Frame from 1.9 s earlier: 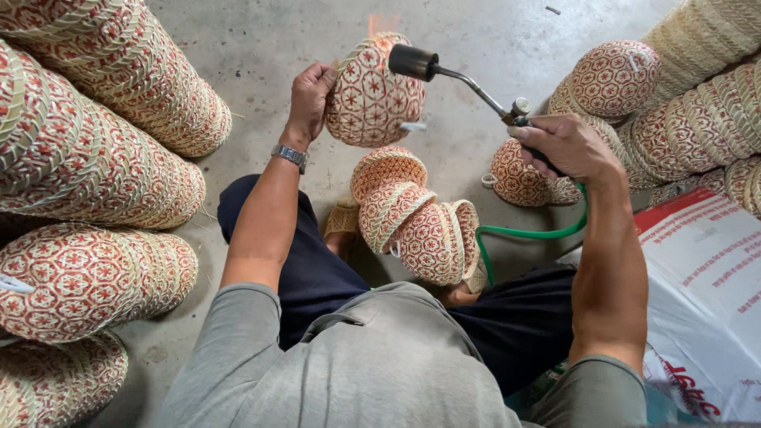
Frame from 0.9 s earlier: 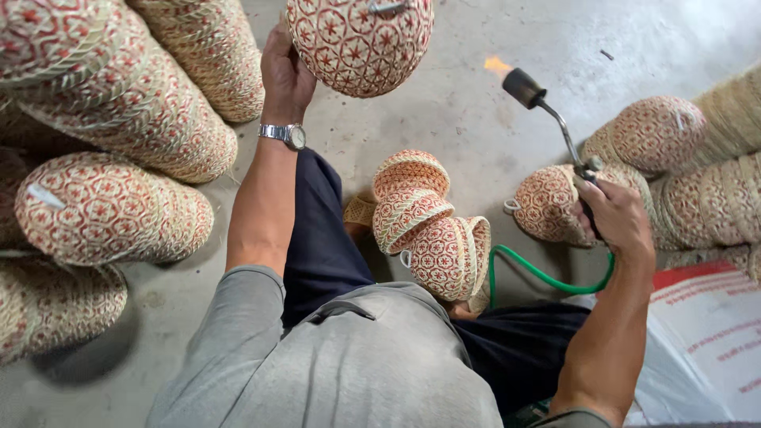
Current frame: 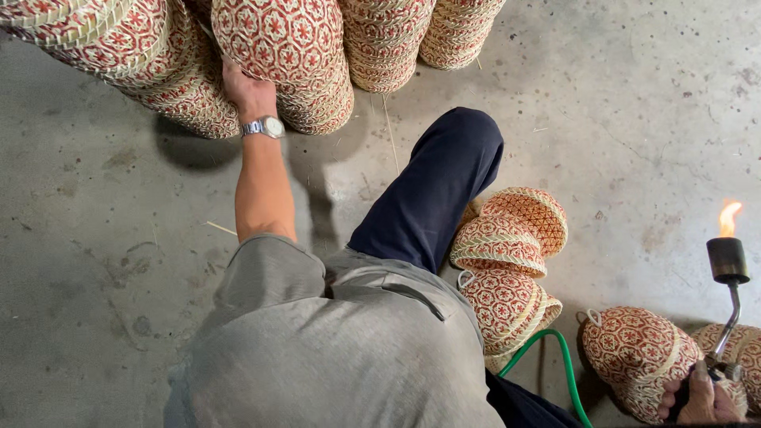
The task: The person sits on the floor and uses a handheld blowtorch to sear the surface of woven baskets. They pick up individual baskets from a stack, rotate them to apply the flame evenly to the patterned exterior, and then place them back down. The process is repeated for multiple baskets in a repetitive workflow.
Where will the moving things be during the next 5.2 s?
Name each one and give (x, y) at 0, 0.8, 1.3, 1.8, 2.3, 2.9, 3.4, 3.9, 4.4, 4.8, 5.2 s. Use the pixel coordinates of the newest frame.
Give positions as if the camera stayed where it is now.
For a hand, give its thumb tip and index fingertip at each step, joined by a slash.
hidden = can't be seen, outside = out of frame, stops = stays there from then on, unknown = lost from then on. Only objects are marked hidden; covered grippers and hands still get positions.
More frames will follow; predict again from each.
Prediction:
gas blowtorch with green hose: (731, 315) (756, 323) outside outside outside (749, 257) (727, 259) outside outside outside outside
red-patterned woven basket: (278, 26) (304, 23) (388, 36) stops
red-patterned woven basket: (528, 214) (528, 214) (528, 214) (528, 214) (582, 162) (675, 143) (702, 124) (679, 151) (698, 203) (658, 253) (671, 221)
left hand: (224, 59)/(236, 42) (323, 41)/(262, 9) (573, 164)/(580, 145) (540, 167)/(546, 135) (553, 136)/(557, 128) (622, 108)/(618, 107) (634, 119)/(627, 120) (616, 158)/(611, 147) (641, 225)/(632, 216) (677, 191)/(670, 172) (628, 180)/(622, 182)
right hand: (702, 362)/(681, 367) (719, 367)/(700, 379) outside outside (729, 319)/(708, 338) (723, 303)/(704, 317) (713, 304)/(697, 321) (743, 266)/(724, 286) (722, 259)/(713, 277) (735, 279)/(754, 295) (747, 303)/(724, 315)

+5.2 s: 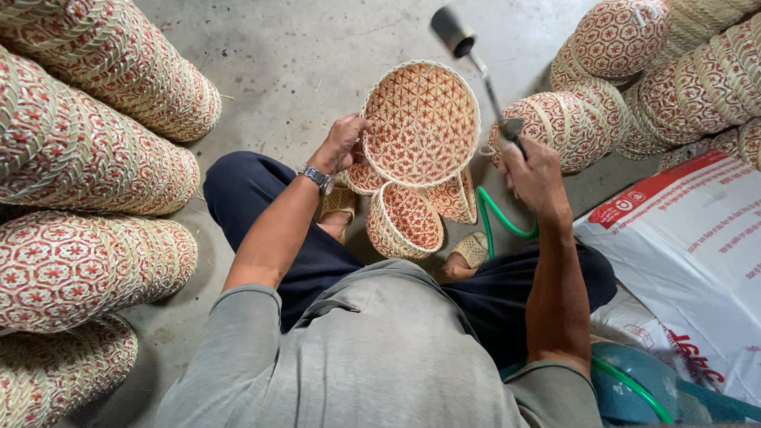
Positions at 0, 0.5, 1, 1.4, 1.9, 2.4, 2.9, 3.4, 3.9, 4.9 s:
gas blowtorch with green hose: (489, 87) (433, 114) (452, 95) (451, 106) (428, 110) (409, 136) (430, 132) (450, 117) (468, 109) (427, 113)
red-patterned woven basket: (420, 124) (404, 105) (382, 100) (378, 90) (372, 77) (352, 70) (337, 64) (338, 59) (345, 48) (373, 59)
left hand: (371, 123)/(371, 126) (362, 121)/(360, 116) (347, 119)/(339, 109) (343, 119)/(338, 105) (341, 115)/(334, 101) (327, 106)/(310, 89) (314, 103)/(303, 93) (304, 87)/(294, 87) (296, 41)/(292, 46) (324, 39)/(314, 23)
right hand: (500, 144)/(502, 160) (457, 162)/(466, 167) (471, 144)/(488, 155) (471, 150)/(479, 160) (444, 155)/(461, 165) (440, 171)/(457, 181) (452, 179)/(464, 190) (476, 167)/(482, 184) (493, 156)/(498, 179) (451, 158)/(463, 173)

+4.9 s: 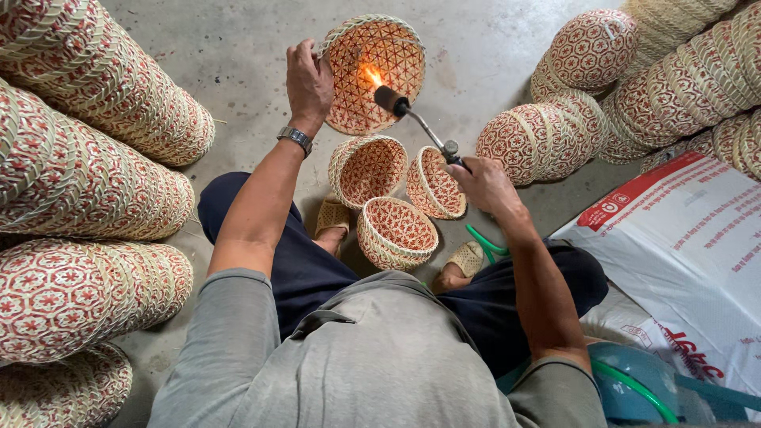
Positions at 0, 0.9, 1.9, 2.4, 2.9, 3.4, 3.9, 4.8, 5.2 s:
gas blowtorch with green hose: (424, 126) (466, 133) (477, 124) (471, 118) (456, 128) (439, 144) (408, 119) (477, 99) (486, 95)
red-patterned woven basket: (371, 75) (351, 99) (352, 94) (333, 66) (321, 58) (319, 63) (322, 68) (347, 81) (354, 87)
left hand: (321, 56)/(311, 41) (337, 52)/(345, 36) (311, 62)/(317, 66) (259, 53)/(280, 48) (251, 64)/(274, 48) (259, 67)/(275, 53) (283, 77)/(292, 68) (301, 69)/(310, 70) (297, 67)/(309, 67)
right hand: (450, 169)/(462, 183) (498, 177)/(504, 203) (503, 165)/(504, 187) (508, 170)/(509, 197) (487, 183)/(487, 204) (470, 186)/(475, 207) (449, 170)/(451, 184) (508, 151)/(509, 176) (517, 144)/(521, 171)

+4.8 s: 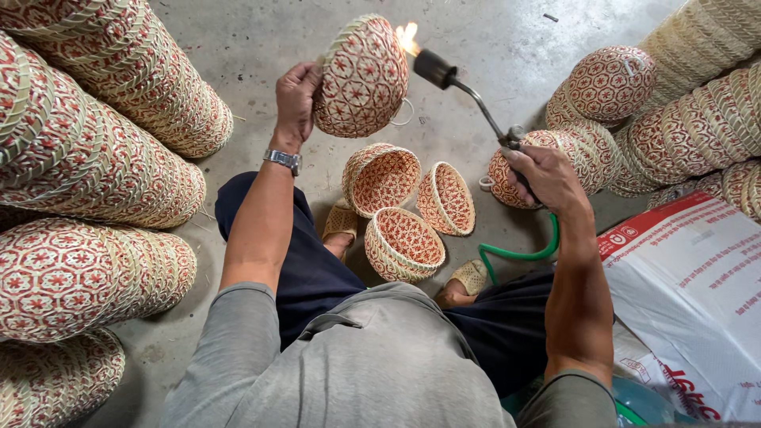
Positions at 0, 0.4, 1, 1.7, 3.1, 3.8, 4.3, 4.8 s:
gas blowtorch with green hose: (482, 105) (490, 102) (453, 130) (429, 141) (515, 127) (528, 130) (511, 90) (537, 65)
red-patterned woven basket: (360, 77) (366, 84) (341, 67) (337, 67) (28, 274) (41, 257) (76, 271) (76, 271)
left hand: (316, 64)/(324, 67) (312, 62)/(324, 64) (297, 62)/(307, 60) (294, 69)/(302, 66) (6, 341)/(5, 327) (87, 238)/outside (136, 184)/(56, 182) (405, 171)/(399, 167)
right hand: (507, 156)/(507, 179) (516, 150)/(518, 175) (486, 175)/(487, 194) (472, 177)/(474, 194) (535, 177)/(534, 194) (547, 183)/(545, 199) (524, 146)/(521, 163) (534, 118)/(531, 138)

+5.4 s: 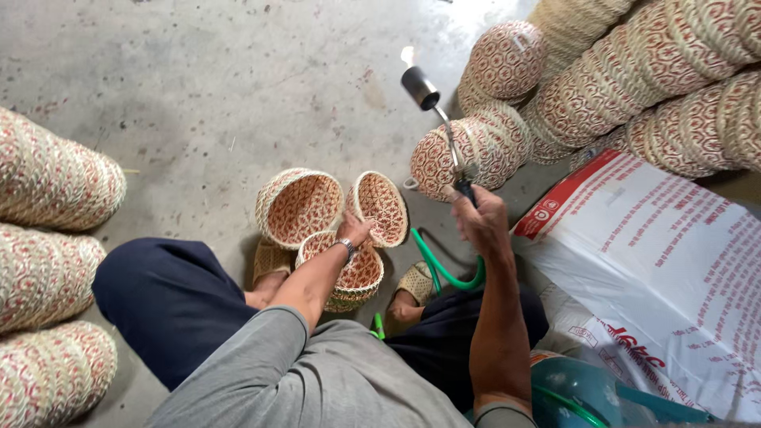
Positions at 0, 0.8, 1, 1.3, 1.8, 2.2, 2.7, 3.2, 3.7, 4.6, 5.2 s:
gas blowtorch with green hose: (449, 133) (422, 152) (423, 159) (421, 170) (411, 162) (444, 128) (444, 122) (417, 165) (404, 159) (419, 170) (386, 175)
red-patterned woven basket: (378, 209) (343, 127) (330, 120) (318, 109) (312, 111) (345, 147) (385, 204) (352, 160) (339, 152) (323, 131) (328, 123)
left hand: (370, 222)/(346, 214) (318, 160)/(312, 153) (306, 157)/(304, 161) (296, 150)/(291, 148) (301, 155)/(294, 146) (339, 196)/(337, 181) (341, 196)/(324, 164) (307, 181)/(303, 173) (302, 167)/(286, 153) (290, 164)/(275, 153) (297, 163)/(279, 152)
right hand: (451, 190)/(455, 208) (441, 205)/(447, 220) (441, 209)/(446, 223) (439, 218)/(448, 232) (426, 208)/(434, 223) (419, 183)/(428, 192) (433, 191)/(454, 194) (440, 217)/(441, 221) (417, 208)/(430, 211) (438, 212)/(452, 223) (409, 209)/(427, 218)

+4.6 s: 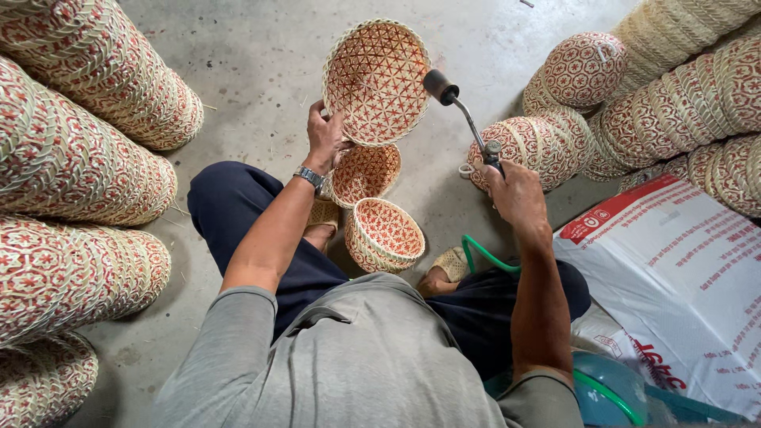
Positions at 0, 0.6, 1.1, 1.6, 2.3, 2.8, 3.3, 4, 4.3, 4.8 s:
gas blowtorch with green hose: (470, 121) (436, 123) (480, 106) (450, 138) (432, 129) (416, 130) (432, 116) (484, 112) (457, 133) (456, 125)
red-patterned woven basket: (377, 82) (383, 74) (367, 64) (352, 53) (389, 66) (407, 89) (403, 111) (380, 136) (348, 89) (332, 76)
left hand: (341, 110)/(328, 100) (347, 111)/(330, 100) (333, 103)/(319, 95) (327, 94)/(308, 85) (347, 105)/(337, 88) (356, 106)/(338, 91) (364, 122)/(355, 92) (366, 153)/(355, 140) (356, 102)/(345, 99) (297, 49)/(299, 67)
right hand: (482, 163)/(493, 179) (454, 159)/(469, 172) (491, 152)/(499, 169) (472, 179)/(478, 199) (446, 173)/(455, 194) (449, 167)/(462, 180) (457, 162)/(471, 168) (501, 159)/(504, 184) (488, 179)/(492, 199) (486, 175)/(489, 196)

